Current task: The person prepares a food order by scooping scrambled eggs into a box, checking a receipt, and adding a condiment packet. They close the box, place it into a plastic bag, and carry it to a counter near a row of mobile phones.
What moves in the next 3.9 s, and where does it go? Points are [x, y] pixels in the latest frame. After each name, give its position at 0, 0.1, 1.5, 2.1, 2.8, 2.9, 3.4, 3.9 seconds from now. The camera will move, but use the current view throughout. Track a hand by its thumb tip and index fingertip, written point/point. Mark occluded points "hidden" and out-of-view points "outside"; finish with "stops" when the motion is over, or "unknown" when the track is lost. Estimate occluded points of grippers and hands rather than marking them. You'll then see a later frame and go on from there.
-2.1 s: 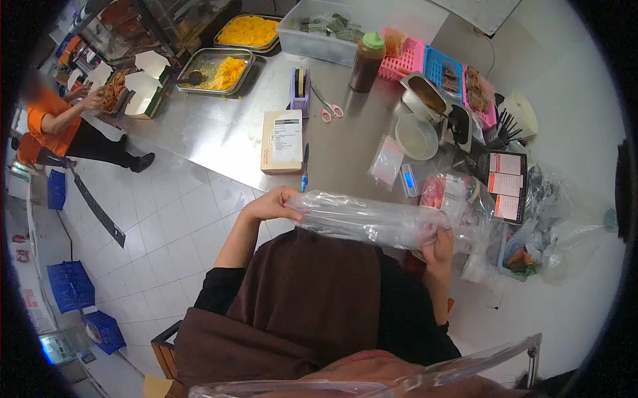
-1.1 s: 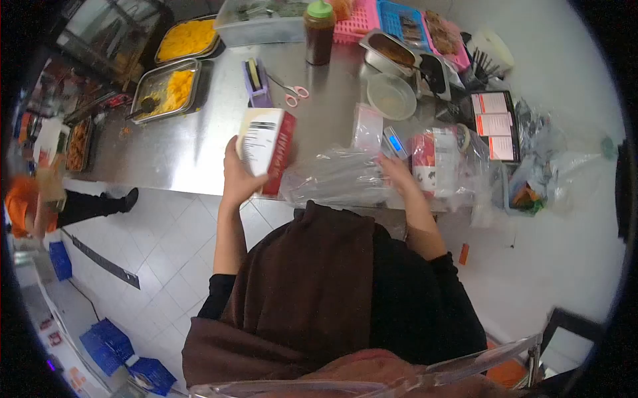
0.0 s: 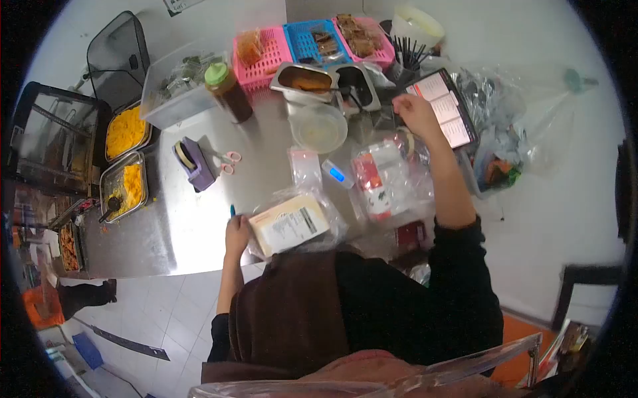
cream and red food box with receipt label: [289, 224] [289, 224] [289, 224] [289, 224] [289, 224] [289, 224] [313, 214] [292, 195]
clear plastic carrier bag: [299, 221] [297, 221] [276, 232] [264, 268] [271, 242] [276, 245] [277, 183] [257, 205]
small clear condiment packet: [380, 80] [377, 72] [284, 262] hidden hidden hidden hidden hidden
left hand: [245, 218]/[244, 217] [247, 218]/[248, 221] [253, 267]/[249, 265] [187, 280]/[192, 253] [286, 221]/[279, 203] [284, 214]/[276, 201] [284, 214]/[283, 203] [264, 198]/[259, 194]
right hand: [393, 105]/[394, 103] [385, 81]/[388, 77] [298, 267]/[307, 261] [340, 176]/[322, 164] [227, 310]/[213, 288] [246, 313]/[231, 296] [320, 211]/[311, 218] [393, 98]/[391, 102]

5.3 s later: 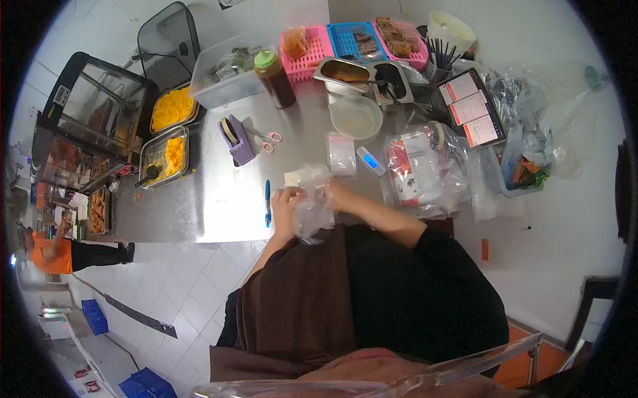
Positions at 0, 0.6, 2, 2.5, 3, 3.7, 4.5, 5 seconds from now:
clear plastic carrier bag: [312, 202] [309, 193] [290, 190] [291, 182] [287, 190] [287, 190] [287, 190] [301, 200]
left hand: [305, 201]/[303, 194] [305, 199]/[304, 189] [298, 199]/[298, 192] [295, 191]/[278, 181] [285, 248]/[296, 234] unknown
right hand: [320, 198]/[318, 197] [318, 197]/[317, 189] [313, 208]/[314, 209] [451, 182]/[469, 177] [442, 170]/[443, 162] [450, 157]/[449, 158] [448, 169]/[457, 166] [388, 299]/[406, 300]

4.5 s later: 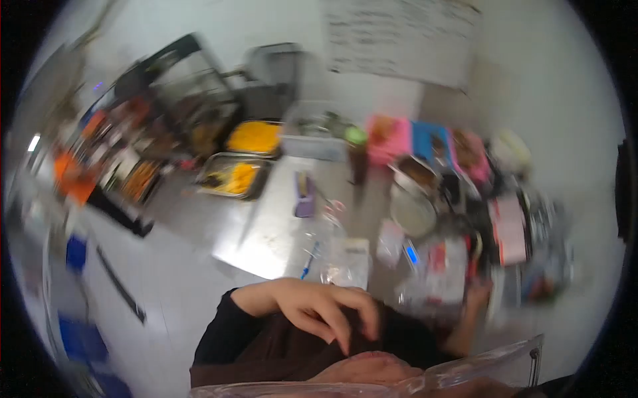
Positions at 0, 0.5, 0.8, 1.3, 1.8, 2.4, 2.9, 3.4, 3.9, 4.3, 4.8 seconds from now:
cream and red food box with receipt label: [348, 264] [347, 266] [357, 297] outside outside outside outside outside outside outside outside
clear plastic carrier bag: [337, 257] [344, 267] [349, 306] outside outside outside outside outside outside outside outside
left hand: [330, 345]/[338, 351] [335, 258]/[337, 248] [346, 296]/[351, 292] outside outside outside outside outside outside outside outside
right hand: [474, 278]/[483, 277] [383, 377]/[399, 382] outside unknown

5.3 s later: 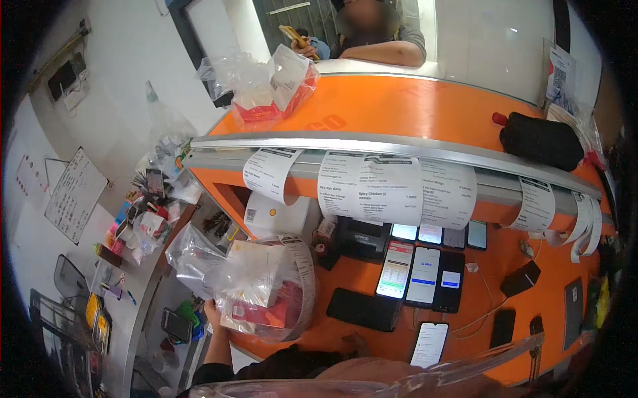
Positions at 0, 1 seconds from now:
right hand: [340, 340]/[344, 325] [468, 205]/[540, 180]

